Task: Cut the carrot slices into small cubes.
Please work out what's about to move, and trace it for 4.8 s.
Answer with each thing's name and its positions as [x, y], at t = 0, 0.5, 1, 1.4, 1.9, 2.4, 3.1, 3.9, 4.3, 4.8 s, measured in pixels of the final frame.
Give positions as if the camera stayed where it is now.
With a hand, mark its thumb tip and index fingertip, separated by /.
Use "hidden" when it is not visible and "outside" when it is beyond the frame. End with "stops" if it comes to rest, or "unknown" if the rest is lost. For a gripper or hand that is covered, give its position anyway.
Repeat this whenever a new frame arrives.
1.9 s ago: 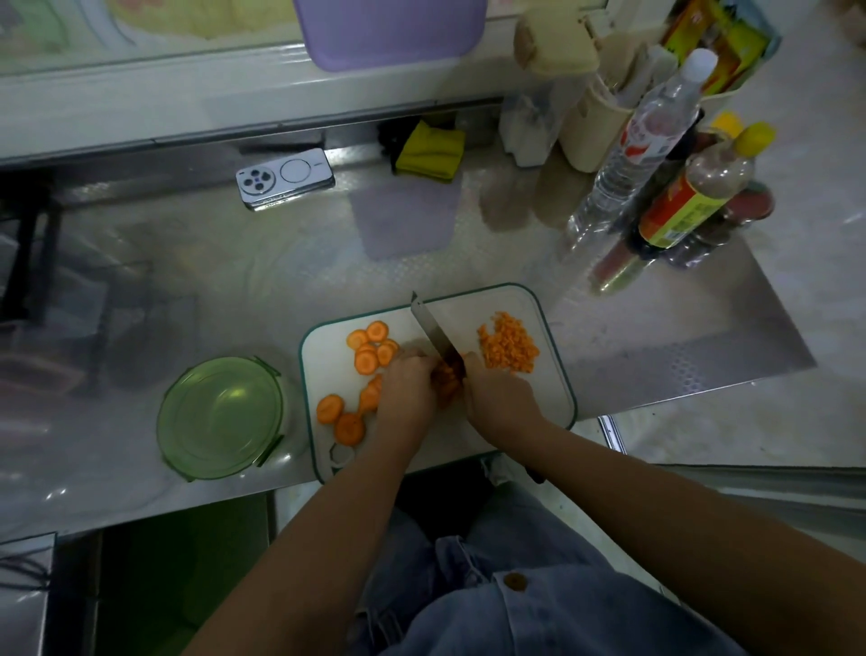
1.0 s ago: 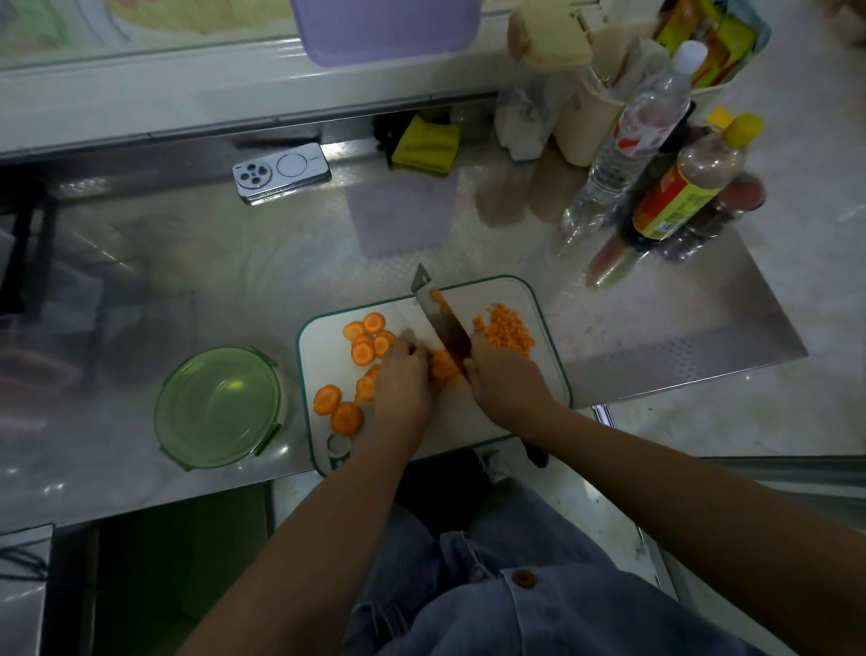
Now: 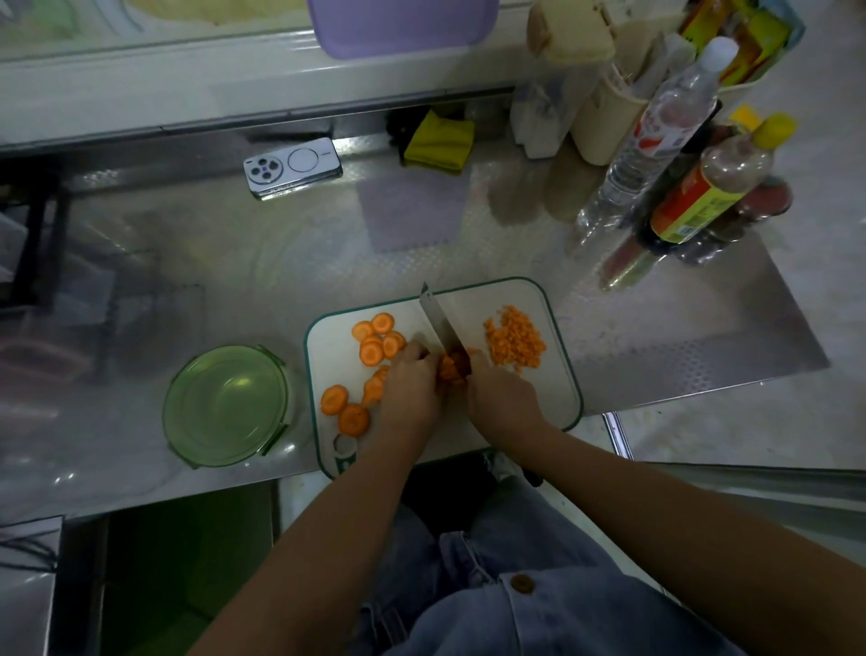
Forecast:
bunch of carrot strips: [452, 368] [452, 368] [447, 369] [442, 369] [442, 369] [442, 369] [440, 372] [441, 371] [438, 375] [437, 376]
right hand: [470, 370]/[465, 342] [471, 357]/[477, 347] [465, 373]/[461, 349] [463, 372]/[456, 354] [463, 372]/[456, 354] [460, 365]/[465, 352] [458, 372]/[457, 357] [460, 360]/[469, 350] [456, 373]/[460, 351] [454, 372]/[456, 364]

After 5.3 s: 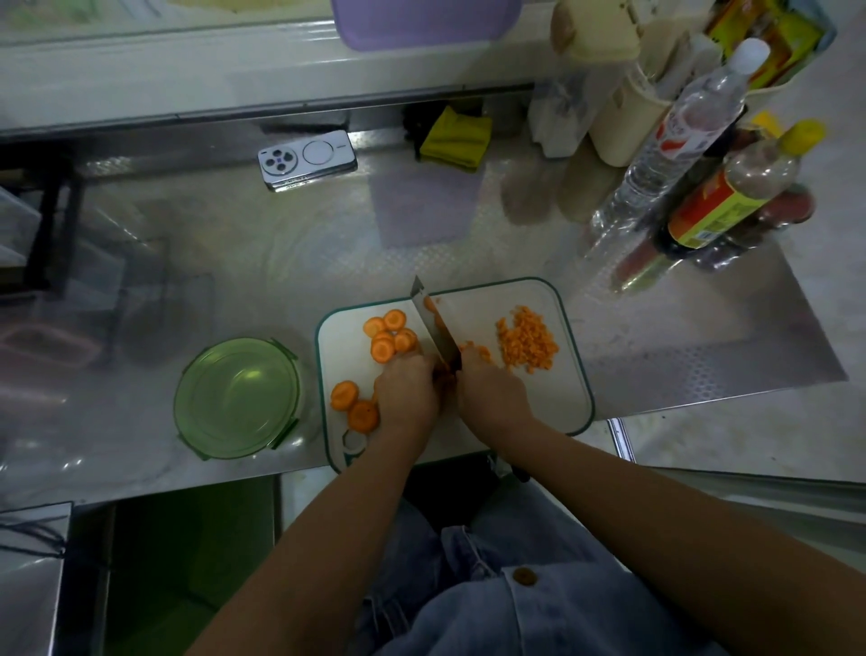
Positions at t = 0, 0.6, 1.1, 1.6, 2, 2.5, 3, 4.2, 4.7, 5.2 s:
kitchen knife with black handle: [452, 354] [462, 362] [454, 369] [488, 353] [490, 357] [532, 347] [565, 347] [482, 356] [465, 365] [457, 363]
left hand: [439, 370]/[439, 371] [438, 386]/[423, 384] [434, 380]/[423, 381] [438, 384]/[425, 384] [440, 383]/[427, 379] [461, 366]/[449, 377] [530, 363]/[507, 333] [455, 339]/[468, 351] [442, 345]/[453, 359] [431, 341]/[446, 359]
right hand: [459, 365]/[461, 357] [467, 374]/[472, 349] [463, 379]/[467, 370] [494, 363]/[501, 353] [495, 365]/[500, 343] [536, 347]/[530, 348] [569, 344]/[562, 346] [518, 358]/[498, 332] [507, 355]/[493, 333] [485, 356]/[476, 337]

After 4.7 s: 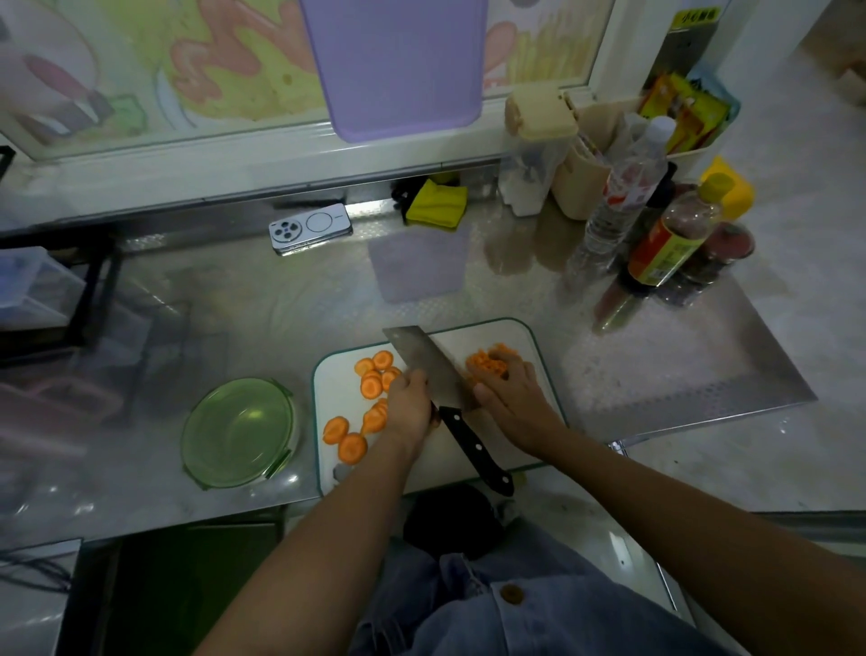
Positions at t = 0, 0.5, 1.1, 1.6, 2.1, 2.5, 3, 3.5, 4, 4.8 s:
kitchen knife with black handle: [442, 395] [434, 393] [445, 369] [449, 373] [452, 378] [438, 402] [423, 405] [486, 389] [467, 393] [459, 380]
small stack of carrot slices: hidden hidden hidden [372, 375] [371, 366] [361, 390] [361, 405] [416, 395] [438, 399] [442, 401]
left hand: [422, 378]/[430, 389] [411, 375]/[423, 389] [372, 378]/[374, 380] [366, 382]/[368, 367] [377, 371]/[369, 368] [372, 385]/[362, 393] [368, 404]/[363, 403] [416, 391]/[414, 393] [437, 394]/[421, 381] [442, 394]/[432, 397]
right hand: [477, 383]/[469, 366] [457, 384]/[454, 371] [451, 378]/[456, 387] [461, 385]/[462, 362] [460, 390]/[463, 373] [443, 422]/[447, 410] [426, 421]/[430, 416] [489, 401]/[492, 393] [476, 411]/[482, 403] [463, 391]/[464, 362]

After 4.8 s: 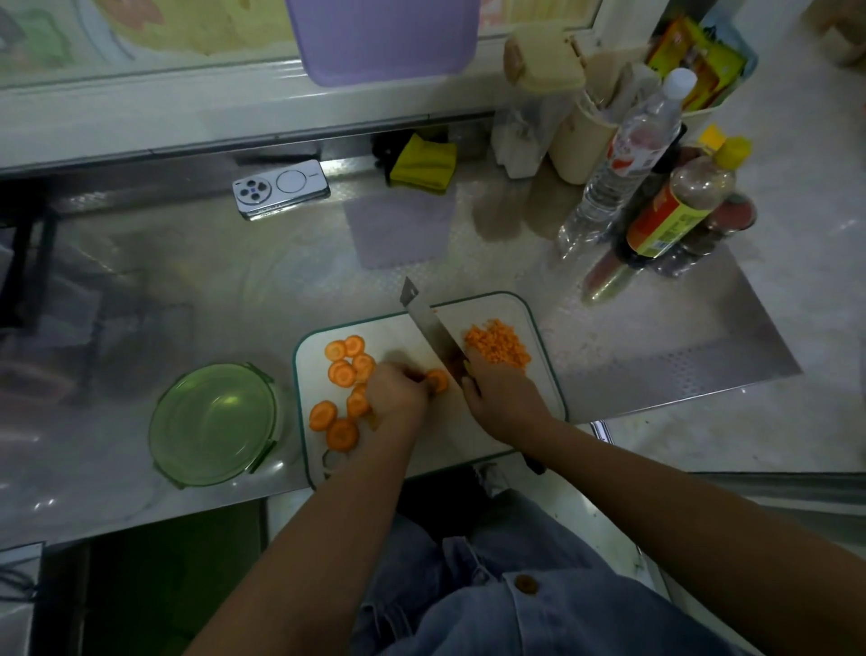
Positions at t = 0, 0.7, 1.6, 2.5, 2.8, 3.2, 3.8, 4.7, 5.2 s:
kitchen knife with black handle: [456, 361] [445, 370] [450, 373] [447, 375] [445, 378] [442, 368] [442, 378] [444, 380] [435, 375]
right hand: [461, 373]/[460, 342] [462, 391]/[460, 379] [461, 386]/[460, 371] [457, 388]/[455, 373] [459, 393]/[455, 378] [453, 382]/[452, 360] [457, 394]/[449, 377] [455, 394]/[453, 382] [447, 384]/[446, 374]

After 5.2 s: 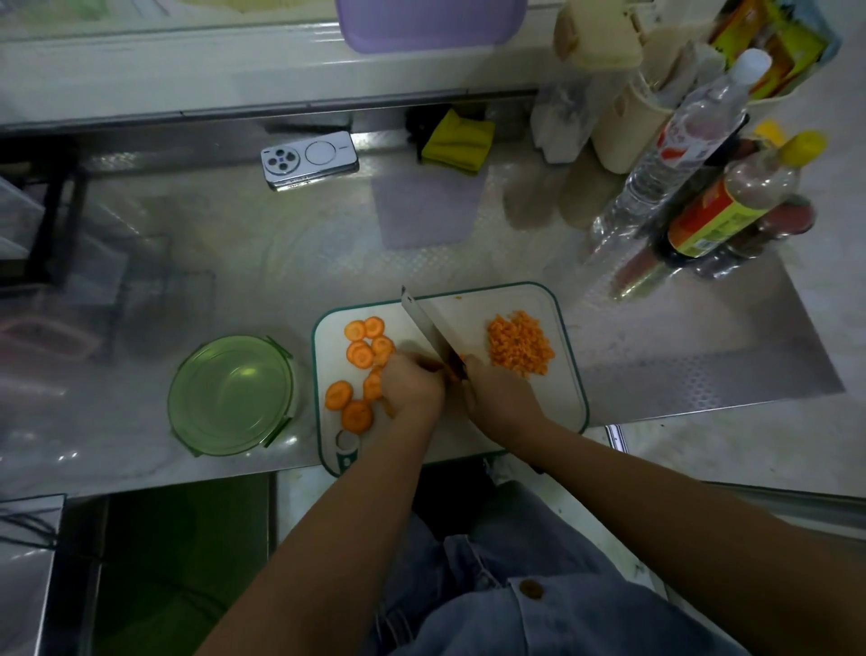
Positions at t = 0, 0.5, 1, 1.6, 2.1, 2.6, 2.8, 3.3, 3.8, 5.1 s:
kitchen knife with black handle: [455, 364] [504, 340] [512, 350] [487, 351] [475, 360] [473, 355] [468, 351] [471, 348] [465, 347] [464, 338]
small stack of carrot slices: [452, 375] [460, 366] [469, 368] [452, 365] [454, 365] [455, 362] [453, 362] stops
left hand: [442, 369]/[439, 364] [440, 373]/[448, 341] [460, 363]/[472, 348] [452, 367]/[444, 330] [447, 362]/[444, 343] [443, 364]/[443, 349] [443, 368]/[444, 354] [446, 368]/[441, 352] [451, 366]/[446, 359] [438, 367]/[437, 352]
right hand: [466, 374]/[465, 364] [506, 353]/[512, 339] [512, 363]/[520, 358] [493, 365]/[500, 358] [484, 374]/[488, 369] [483, 369]/[487, 369] [481, 370]/[482, 368] [480, 361]/[483, 356] [473, 360]/[477, 358] [470, 351]/[477, 349]

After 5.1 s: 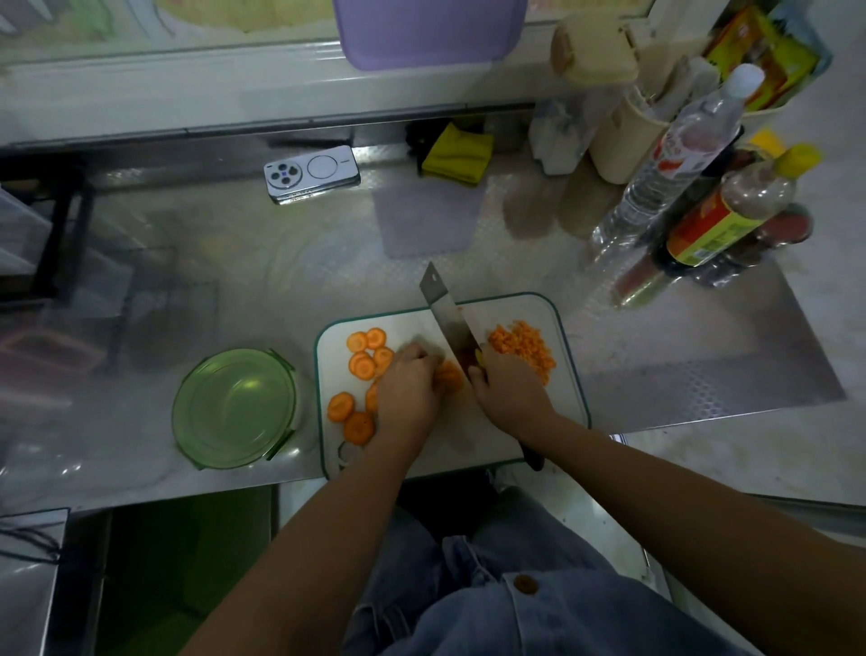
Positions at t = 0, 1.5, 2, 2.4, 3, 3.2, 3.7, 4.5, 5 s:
kitchen knife with black handle: [465, 349] [465, 372] [460, 363] [460, 371] [453, 364] [458, 358] [455, 372] [451, 358] [449, 372]
right hand: [472, 362]/[478, 360] [473, 386]/[477, 390] [468, 378]/[476, 379] [469, 386]/[472, 385] [462, 379]/[466, 370] [463, 375]/[472, 375] [462, 383]/[465, 381] [457, 371]/[462, 358] [455, 384]/[461, 380]

